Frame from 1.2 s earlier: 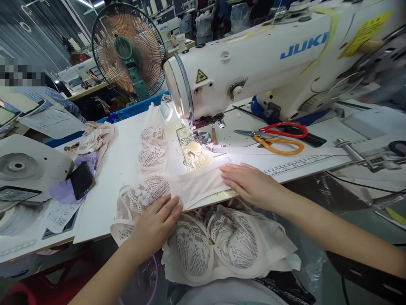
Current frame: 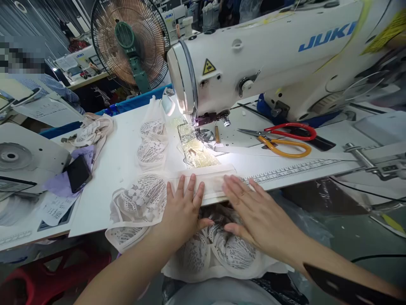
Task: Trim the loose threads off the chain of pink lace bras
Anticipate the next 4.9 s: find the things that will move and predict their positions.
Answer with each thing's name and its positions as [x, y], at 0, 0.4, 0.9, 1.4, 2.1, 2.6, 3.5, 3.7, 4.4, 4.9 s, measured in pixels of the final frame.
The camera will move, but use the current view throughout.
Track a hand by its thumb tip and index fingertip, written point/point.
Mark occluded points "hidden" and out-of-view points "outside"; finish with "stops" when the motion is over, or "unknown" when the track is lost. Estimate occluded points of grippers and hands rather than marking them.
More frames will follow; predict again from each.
pink lace bra: [147, 199] [146, 197] [147, 202] [145, 212] [146, 234] outside [205, 290] [206, 288] [208, 285] [209, 286]
left hand: [213, 221]/[204, 184] [194, 222]/[186, 189] [120, 231]/[123, 211] [117, 227]/[130, 206] [115, 253]/[138, 244] [138, 297]/outside [197, 273]/[201, 269] [200, 268]/[199, 271] [204, 271]/[200, 276] [209, 277]/[209, 276]
right hand: [226, 218]/[223, 187] [246, 204]/[239, 175] [217, 266]/[210, 271] outside/[137, 243] [171, 259]/[157, 246] outside [219, 278]/[234, 304] [219, 282]/[231, 301] [219, 280]/[230, 304] [217, 273]/[222, 282]

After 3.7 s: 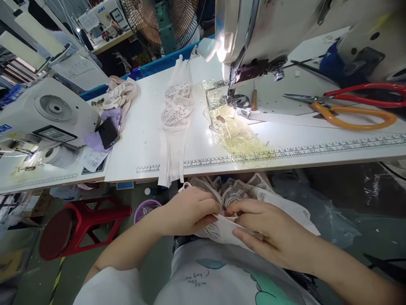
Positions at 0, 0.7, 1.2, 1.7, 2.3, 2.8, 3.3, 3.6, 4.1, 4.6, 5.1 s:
pink lace bra: [221, 230] [222, 230] [223, 230] [224, 233] [216, 228] [215, 240] [222, 235] [225, 237] [234, 243] [231, 227] [215, 221]
left hand: [217, 216]/[215, 219] [220, 219]/[215, 223] [225, 224]/[224, 224] [224, 224]/[220, 226] [192, 214]/[199, 214] [193, 210]/[188, 210] [200, 211]/[196, 194] [207, 210]/[208, 193] [226, 243]/[236, 241] [221, 219]/[223, 223] [205, 206]/[204, 210]
right hand: [235, 228]/[244, 243] [234, 227]/[242, 246] [232, 223]/[237, 230] [231, 226]/[231, 234] [243, 227]/[246, 239] [243, 234]/[248, 241] [242, 228]/[253, 238] [240, 230]/[246, 241] [228, 225]/[227, 234] [247, 222]/[238, 223] [260, 224]/[250, 215]

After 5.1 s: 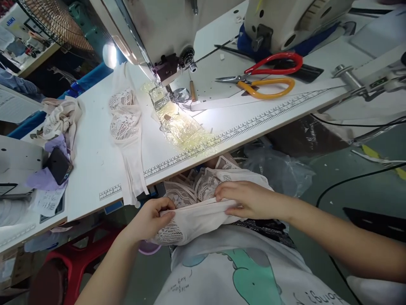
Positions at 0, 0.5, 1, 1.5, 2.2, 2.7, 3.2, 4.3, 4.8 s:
pink lace bra: [187, 223] [189, 237] [196, 250] [195, 216] [200, 217] [194, 221] [197, 215] [218, 215] [236, 214]
left hand: [174, 213]/[175, 217] [168, 228]/[171, 235] [162, 239]/[166, 245] [180, 202]/[181, 205] [175, 217]/[183, 215] [180, 209]/[182, 213] [183, 201]/[186, 206] [208, 205]/[214, 197] [244, 201]/[242, 208]
right hand: [226, 209]/[217, 204] [242, 207]/[243, 213] [255, 233]/[242, 235] [235, 201]/[231, 194] [237, 197]/[234, 200] [240, 196]/[239, 201] [238, 190]/[237, 195] [245, 199]/[248, 207] [249, 200]/[250, 202]

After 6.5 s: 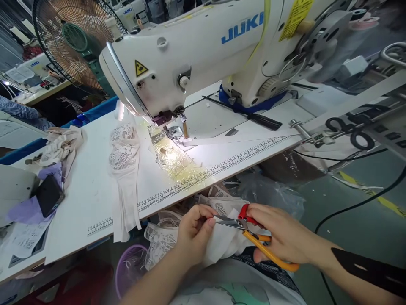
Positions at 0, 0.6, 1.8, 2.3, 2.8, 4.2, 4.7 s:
pink lace bra: [219, 241] [218, 240] [228, 251] [195, 261] [199, 264] [221, 266] [219, 266]
scissors with red and orange handles: [254, 231] [253, 231] [245, 231] [238, 241] [231, 250] [250, 233] [246, 225]
left hand: [214, 218]/[213, 223] [213, 216]/[211, 221] [227, 231]/[229, 235] [179, 244]/[183, 245] [189, 256]/[190, 259] [211, 243]/[198, 205] [221, 243]/[219, 238]
right hand: [248, 261]/[250, 230] [245, 252]/[251, 231] [231, 234]/[241, 231] unknown

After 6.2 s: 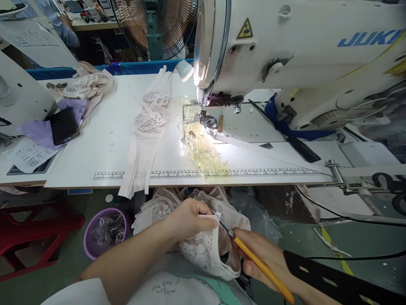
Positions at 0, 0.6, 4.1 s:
pink lace bra: [151, 119] [151, 119] [178, 160]
left hand: [219, 224]/[206, 228] [220, 223]/[205, 227] [181, 208]/[193, 194]
right hand: [238, 264]/[245, 258] [227, 249]/[241, 256] unknown

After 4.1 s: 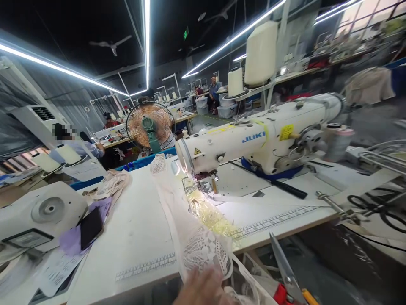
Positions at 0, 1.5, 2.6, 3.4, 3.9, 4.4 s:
pink lace bra: [193, 233] [178, 208] stops
scissors with red and orange handles: hidden outside [205, 295] [200, 288] outside hidden
left hand: [214, 304]/[219, 274] outside outside outside outside outside

